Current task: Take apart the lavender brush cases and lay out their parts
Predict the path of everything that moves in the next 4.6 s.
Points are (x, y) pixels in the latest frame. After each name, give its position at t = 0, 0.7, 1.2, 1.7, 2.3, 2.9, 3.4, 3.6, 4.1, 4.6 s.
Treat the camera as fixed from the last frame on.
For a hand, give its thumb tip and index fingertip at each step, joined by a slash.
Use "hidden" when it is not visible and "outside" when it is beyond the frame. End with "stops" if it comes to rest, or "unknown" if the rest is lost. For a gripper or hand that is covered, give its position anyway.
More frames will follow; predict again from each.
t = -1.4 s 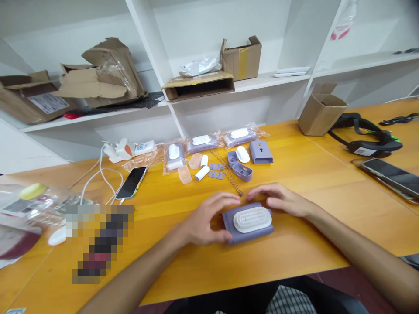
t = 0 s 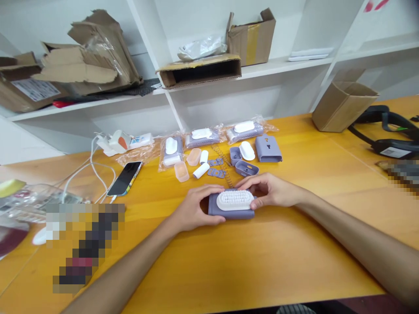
right hand: (252, 211)/(240, 195) (241, 202)/(232, 191) (240, 200)/(233, 192) (242, 203)/(237, 196) (240, 203)/(237, 193) (241, 201)/(246, 202) (243, 201)/(248, 200) (242, 206)/(244, 195) (239, 212)/(231, 196) (240, 207)/(235, 196)

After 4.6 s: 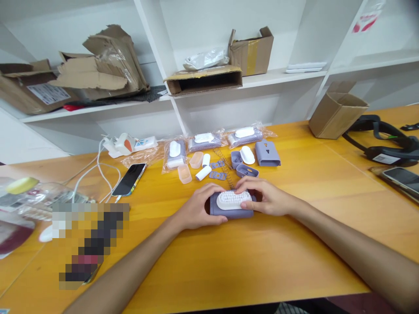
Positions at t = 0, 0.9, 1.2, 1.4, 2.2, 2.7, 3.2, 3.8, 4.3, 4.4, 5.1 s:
left hand: (227, 222)/(226, 195) (227, 223)/(226, 196) (228, 222)/(227, 194) (228, 222)/(226, 191) (227, 223)/(225, 184) (227, 223)/(226, 187) (229, 222)/(230, 196) (230, 221)/(228, 199) (230, 223)/(227, 192) stops
right hand: (240, 208)/(235, 197) (245, 205)/(244, 203) (246, 198)/(246, 200) (244, 199)/(246, 201) (246, 200)/(248, 202) (245, 202)/(247, 205) (246, 201)/(248, 204) (237, 210)/(236, 195) (238, 202)/(242, 204) (238, 199)/(242, 202) (240, 205)/(244, 206)

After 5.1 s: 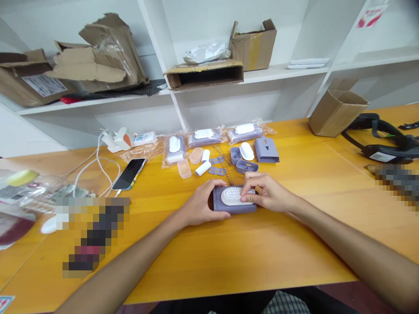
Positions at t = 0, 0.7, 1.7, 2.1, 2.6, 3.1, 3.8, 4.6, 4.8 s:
right hand: (239, 199)/(243, 200) (241, 202)/(238, 191) (242, 197)/(244, 199) (243, 198)/(244, 200) (240, 196)/(243, 199) (240, 197)/(242, 200) (239, 201)/(238, 194) (242, 196)/(245, 201) (242, 197)/(246, 201)

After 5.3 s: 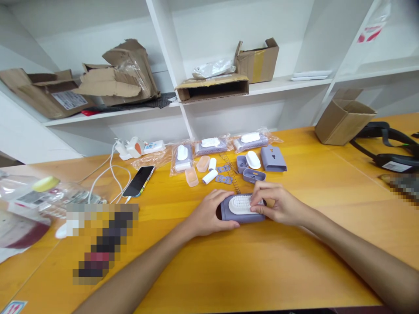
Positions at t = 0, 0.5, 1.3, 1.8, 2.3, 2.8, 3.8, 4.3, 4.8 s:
lavender case shell: (242, 210) (243, 211) (242, 210) (241, 208) (242, 209) (241, 209) (248, 224) (305, 226) (314, 214)
white oval brush head: (245, 204) (245, 205) (245, 203) (252, 188) (281, 172) (272, 183) (257, 183) stops
left hand: (240, 230)/(238, 196) (240, 230)/(238, 196) (239, 230)/(238, 196) (238, 226)/(236, 194) (238, 227)/(238, 199) (238, 226)/(238, 198) (238, 224)/(241, 210) (236, 220)/(236, 220) (235, 216)/(235, 220)
right hand: (251, 209)/(253, 211) (251, 208)/(253, 210) (257, 202)/(259, 208) (261, 188)/(263, 192) (288, 172)/(291, 172) (271, 189)/(276, 193) (258, 239)/(242, 210) (315, 240)/(301, 216) (329, 216)/(313, 213)

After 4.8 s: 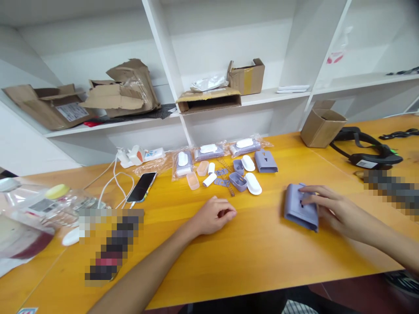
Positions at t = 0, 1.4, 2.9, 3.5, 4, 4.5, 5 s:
lavender case shell: (302, 207) (277, 180) stops
lavender case with white brush: (183, 162) (183, 162) (183, 162) (184, 162) (161, 166) (235, 212) (243, 220)
clear plastic bag: (183, 164) (183, 164) (183, 164) (183, 164) (161, 167) (238, 213) (241, 221)
left hand: (235, 213)/(235, 218) (238, 217)/(233, 198) (220, 194)/(221, 186) (179, 175)/(176, 177) (141, 169)/(146, 163) (208, 177)/(209, 187) (208, 194)/(210, 194)
right hand: (314, 207)/(302, 207) (255, 229)/(251, 202) (253, 224)/(253, 196) (253, 224)/(252, 198) (253, 224)/(252, 199) (270, 227)/(273, 196) (263, 225)/(259, 204)

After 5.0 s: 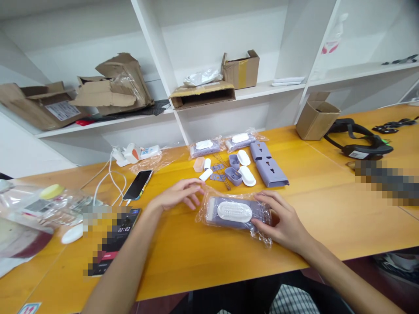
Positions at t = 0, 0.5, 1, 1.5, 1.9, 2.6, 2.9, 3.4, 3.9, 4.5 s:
lavender case with white brush: (237, 213) (237, 214) (234, 215) (231, 210) (240, 210) (248, 221) (255, 226) (253, 225) (252, 223) (235, 218)
clear plastic bag: (236, 214) (235, 214) (238, 216) (237, 210) (239, 208) (169, 165) (156, 160) (164, 166) (162, 170) (161, 163)
left hand: (203, 189)/(206, 189) (201, 182)/(190, 191) (219, 226)/(222, 201) (216, 211)/(214, 192) (213, 198)/(208, 174) (159, 160)/(152, 163) (144, 167)/(139, 163) (171, 178)/(173, 174) (177, 180)/(173, 178) (176, 171)/(180, 168)
right hand: (256, 217)/(253, 197) (258, 216)/(259, 187) (277, 201)/(274, 205) (276, 217)/(282, 222) (266, 225)/(260, 204) (267, 219)/(262, 207) (274, 213)/(268, 208) (272, 212)/(266, 208) (265, 204)/(260, 201) (251, 232)/(242, 206)

